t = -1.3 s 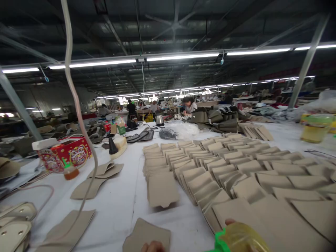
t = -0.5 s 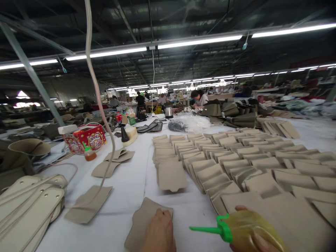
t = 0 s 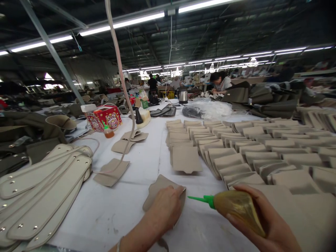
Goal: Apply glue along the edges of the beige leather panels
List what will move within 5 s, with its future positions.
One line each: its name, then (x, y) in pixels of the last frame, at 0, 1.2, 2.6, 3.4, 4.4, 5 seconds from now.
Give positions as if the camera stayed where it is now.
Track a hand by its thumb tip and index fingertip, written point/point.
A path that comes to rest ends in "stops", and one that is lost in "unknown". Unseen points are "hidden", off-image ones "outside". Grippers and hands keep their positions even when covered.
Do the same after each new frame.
glue squeeze bottle with green nozzle: (235, 209) (222, 202) (219, 222) (223, 216) (222, 209) (221, 211)
right hand: (228, 207)/(232, 188) (215, 202)/(218, 185) (215, 218)/(217, 199) (216, 218)/(220, 199) (217, 206)/(220, 189) (214, 213)/(218, 195)

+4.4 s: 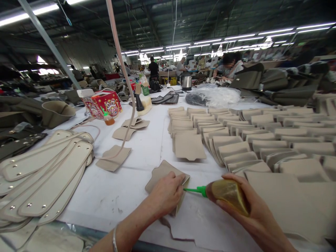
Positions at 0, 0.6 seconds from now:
right hand: (222, 192)/(226, 176) (219, 199)/(223, 181)

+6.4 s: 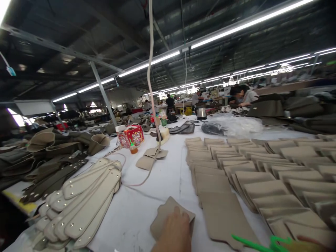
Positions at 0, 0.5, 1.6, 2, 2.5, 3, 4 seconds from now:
glue squeeze bottle with green nozzle: hidden (243, 241) (227, 225) (224, 221) (224, 222) (226, 224) (228, 235)
left hand: (183, 234)/(186, 223) (182, 224)/(193, 218) (186, 223)/(191, 225) (188, 219)/(192, 224) (186, 221)/(190, 219) (185, 226)/(195, 221) (185, 219)/(195, 217)

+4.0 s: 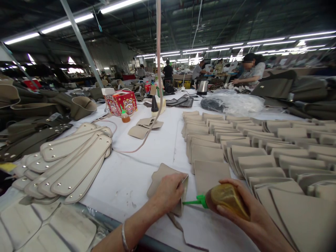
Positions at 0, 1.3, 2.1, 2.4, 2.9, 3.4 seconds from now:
glue squeeze bottle with green nozzle: (225, 200) (223, 199) (225, 189) (226, 185) (225, 187) (226, 189)
right hand: (220, 201)/(222, 183) (219, 200)/(220, 183) (219, 190)/(223, 174) (219, 185)/(223, 170) (218, 189)/(223, 174) (219, 191)/(223, 175)

